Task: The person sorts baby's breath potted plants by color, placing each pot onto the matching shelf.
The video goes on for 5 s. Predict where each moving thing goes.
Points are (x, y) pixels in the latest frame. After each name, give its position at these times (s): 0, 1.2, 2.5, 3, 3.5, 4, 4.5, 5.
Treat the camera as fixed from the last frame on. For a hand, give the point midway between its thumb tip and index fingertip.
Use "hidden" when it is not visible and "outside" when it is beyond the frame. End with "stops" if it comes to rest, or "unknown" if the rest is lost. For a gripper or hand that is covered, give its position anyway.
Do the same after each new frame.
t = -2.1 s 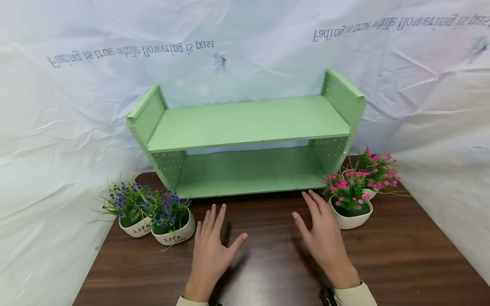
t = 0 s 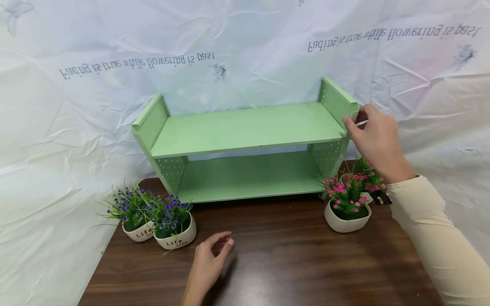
white pot with purple flowers: (173, 224) (173, 224) (173, 224) (173, 223) (175, 223) (177, 222) (182, 213) (186, 195)
left hand: (233, 239) (172, 252) (163, 244) (162, 244) (163, 244) (166, 243) (171, 233) (174, 218)

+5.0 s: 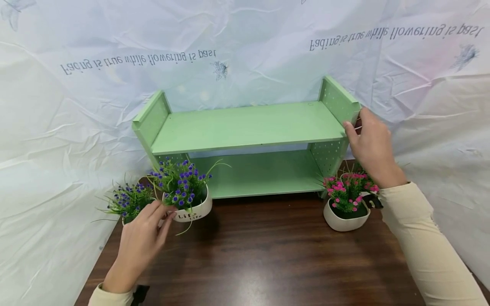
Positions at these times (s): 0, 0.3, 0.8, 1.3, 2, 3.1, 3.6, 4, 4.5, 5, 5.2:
white pot with purple flowers: (186, 192) (189, 180) (197, 154) (206, 125) (219, 111) (223, 106) stops
left hand: (174, 215) (176, 203) (183, 177) (191, 148) (205, 127) (209, 119) (211, 119) (207, 117) (188, 142) (153, 181) (140, 198)

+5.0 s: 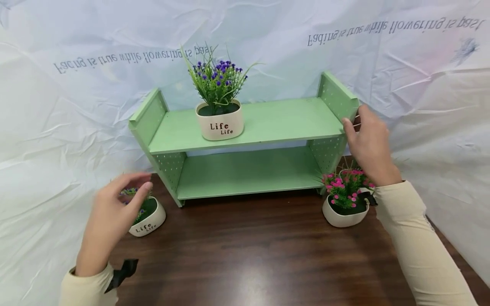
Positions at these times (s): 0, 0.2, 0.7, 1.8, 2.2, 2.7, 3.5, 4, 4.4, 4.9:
white pot with purple flowers: (145, 213) (145, 213) (145, 213) (145, 213) (141, 208) (142, 210) (155, 205) (164, 203) (171, 201) (182, 194)
left hand: (151, 181) (137, 198) (127, 227) (128, 230) (133, 228) (134, 231) (145, 228) (153, 226) (160, 225) (168, 219)

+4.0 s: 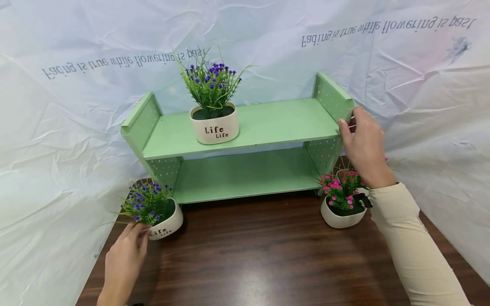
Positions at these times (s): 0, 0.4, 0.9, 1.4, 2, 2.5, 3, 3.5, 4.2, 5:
white pot with purple flowers: (156, 212) (164, 209) (174, 202) (185, 190) (201, 177) (212, 177) (224, 172) (240, 159) (258, 133) (268, 108)
left hand: (148, 233) (155, 232) (164, 226) (174, 215) (189, 200) (199, 200) (211, 198) (227, 184) (244, 158) (258, 129)

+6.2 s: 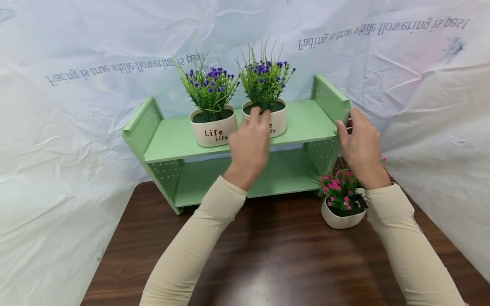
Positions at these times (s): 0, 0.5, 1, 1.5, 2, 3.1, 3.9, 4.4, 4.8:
left hand: (264, 116) (271, 116) (270, 119) (215, 121) (132, 124) (139, 146) (141, 151) stops
right hand: (344, 120) (345, 120) (345, 120) (346, 120) (346, 120) (344, 122) (357, 156) (357, 193) (352, 206)

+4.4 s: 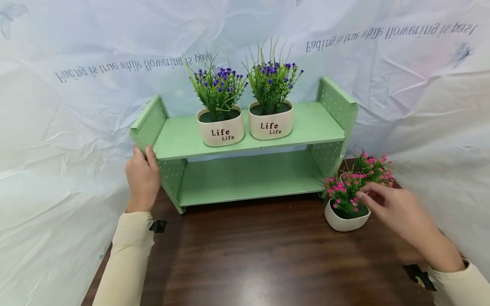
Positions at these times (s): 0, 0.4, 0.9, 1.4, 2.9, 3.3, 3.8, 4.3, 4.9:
white pot with pink flowers: (346, 205) (346, 205) (346, 205) (347, 204) (345, 203) (332, 205) (312, 212) (309, 216) (310, 216)
right hand: (363, 196) (357, 208) (349, 222) (337, 225) (341, 223) (338, 225) (327, 232) (323, 235) (301, 237)

